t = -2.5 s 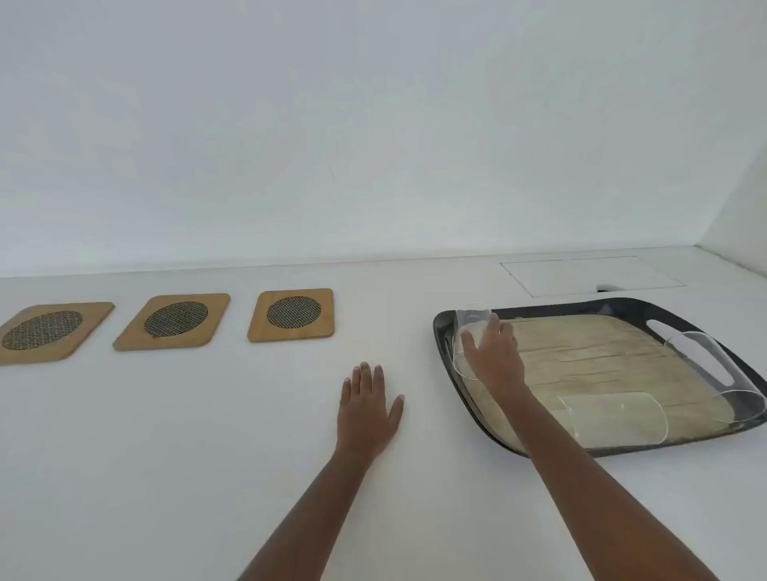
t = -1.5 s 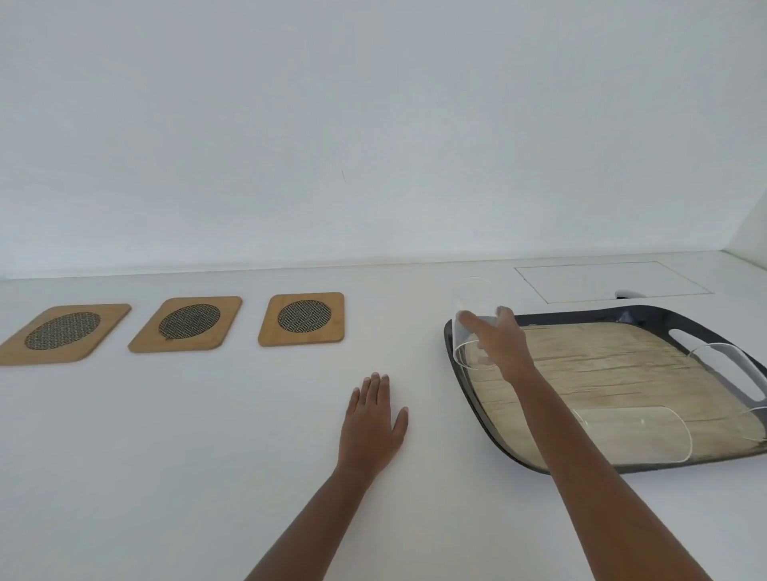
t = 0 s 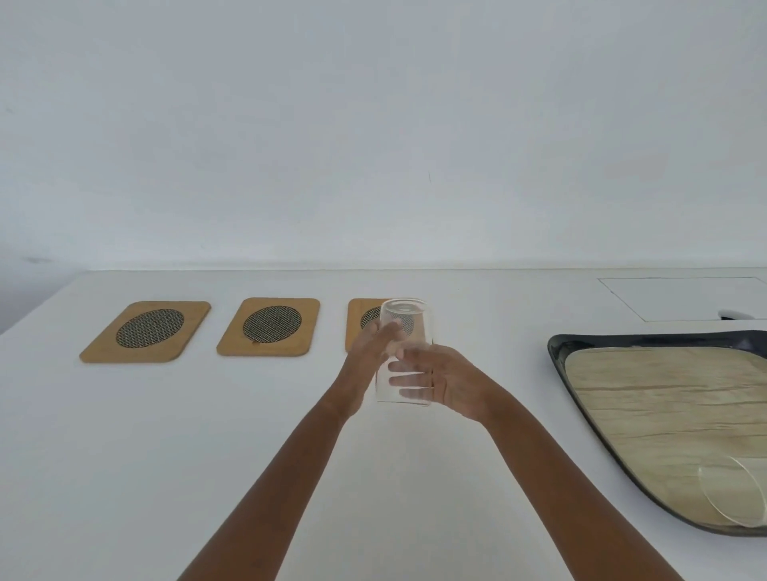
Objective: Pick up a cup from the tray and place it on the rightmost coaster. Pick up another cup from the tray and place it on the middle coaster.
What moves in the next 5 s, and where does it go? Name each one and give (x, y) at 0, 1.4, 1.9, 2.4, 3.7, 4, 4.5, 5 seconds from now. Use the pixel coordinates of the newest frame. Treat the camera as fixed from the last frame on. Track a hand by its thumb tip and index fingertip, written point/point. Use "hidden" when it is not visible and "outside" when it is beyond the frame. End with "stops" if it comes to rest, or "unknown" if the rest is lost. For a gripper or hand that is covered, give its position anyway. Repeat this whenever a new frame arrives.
clear drinking glass: (405, 351) (387, 296) stops
clear drinking glass: (741, 491) (741, 491) (741, 491) (741, 491) (741, 491) (752, 487) (723, 427) (643, 373)
left hand: (403, 322)/(409, 328) (377, 357)/(351, 326) (376, 358)/(351, 327) (381, 373)/(350, 344) outside/(751, 438) outside/(748, 454) outside/(744, 429) (685, 363)/(701, 397)
right hand: (399, 356)/(390, 352) (367, 305)/(399, 283) (366, 307)/(400, 282) (425, 332)/(457, 303) outside outside outside (725, 353)/(666, 358)

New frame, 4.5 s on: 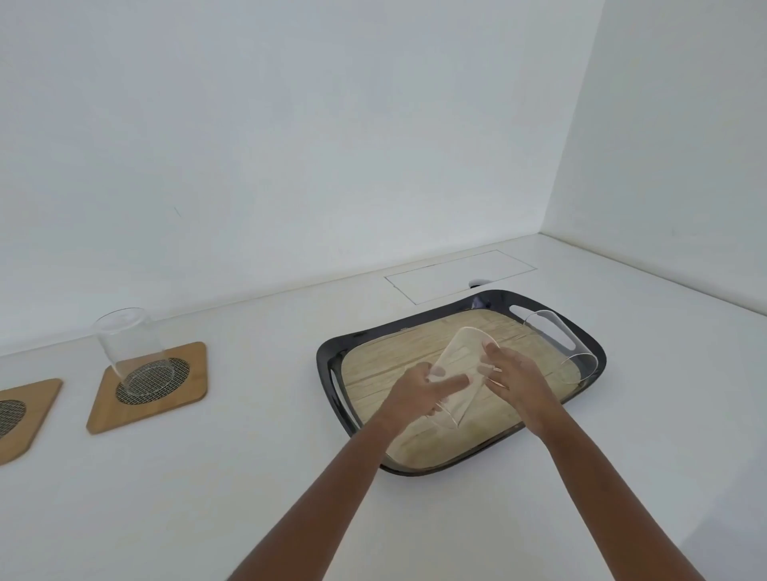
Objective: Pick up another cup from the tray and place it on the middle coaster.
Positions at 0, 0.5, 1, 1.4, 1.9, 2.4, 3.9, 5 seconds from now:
clear drinking glass: (459, 376) (381, 354) (260, 368) (121, 398) outside outside outside outside
left hand: (469, 375)/(450, 376) (361, 341)/(396, 363) (194, 376)/(224, 388) (13, 471)/outside outside outside outside outside
right hand: (484, 344)/(476, 348) (378, 324)/(365, 339) (219, 353)/(242, 342) (38, 405)/(96, 358) outside outside outside outside

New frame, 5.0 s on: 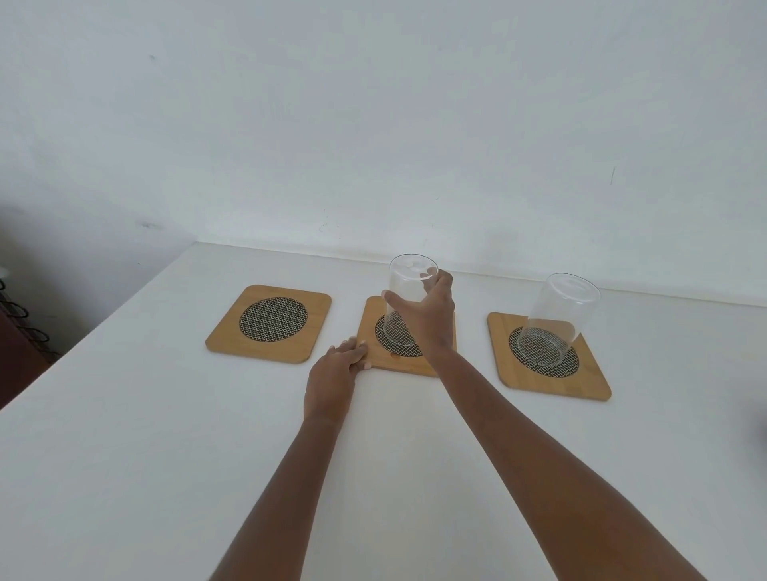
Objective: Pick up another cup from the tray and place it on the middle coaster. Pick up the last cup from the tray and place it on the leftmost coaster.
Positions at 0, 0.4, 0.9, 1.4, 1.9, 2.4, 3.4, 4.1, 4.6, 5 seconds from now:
left hand: (359, 360)/(364, 338) (358, 359)/(364, 340) (385, 374)/(376, 333) (432, 434)/(415, 384) (588, 468)/(552, 407) outside outside outside outside outside
right hand: (385, 293)/(426, 274) (385, 294)/(425, 275) (419, 367)/(448, 321) (466, 449)/(475, 403) (610, 471)/(612, 417) outside outside outside outside outside

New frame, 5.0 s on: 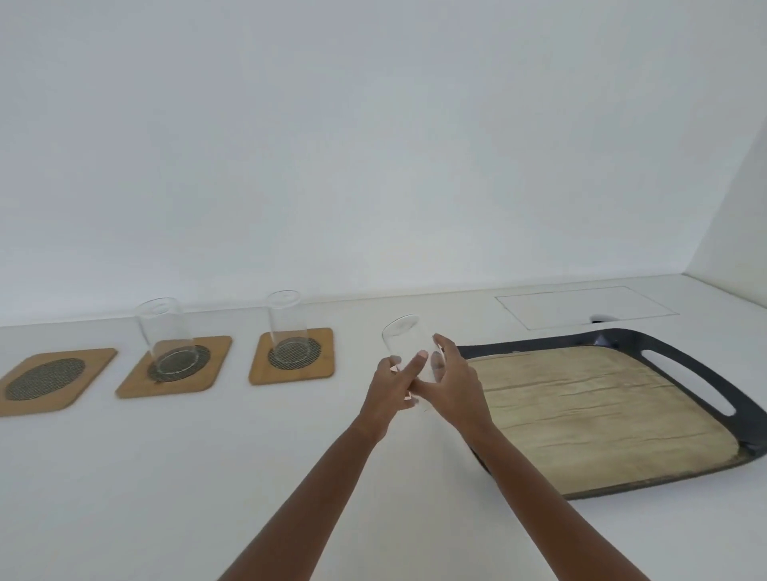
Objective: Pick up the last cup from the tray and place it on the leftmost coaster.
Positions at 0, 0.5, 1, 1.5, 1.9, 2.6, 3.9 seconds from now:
clear drinking glass: (413, 356) (253, 375) (117, 391) (48, 365) outside (21, 349) (25, 351)
left hand: (422, 352)/(407, 362) (279, 352)/(289, 356) (156, 361)/(150, 358) (73, 335)/(55, 344) (33, 329)/outside (52, 332)/(8, 327) (50, 344)/outside
right hand: (402, 374)/(435, 332) (249, 403)/(290, 343) (133, 438)/(192, 372) (143, 446)/(178, 410) (152, 433)/(184, 399) (109, 431)/(189, 400) (148, 430)/(179, 395)

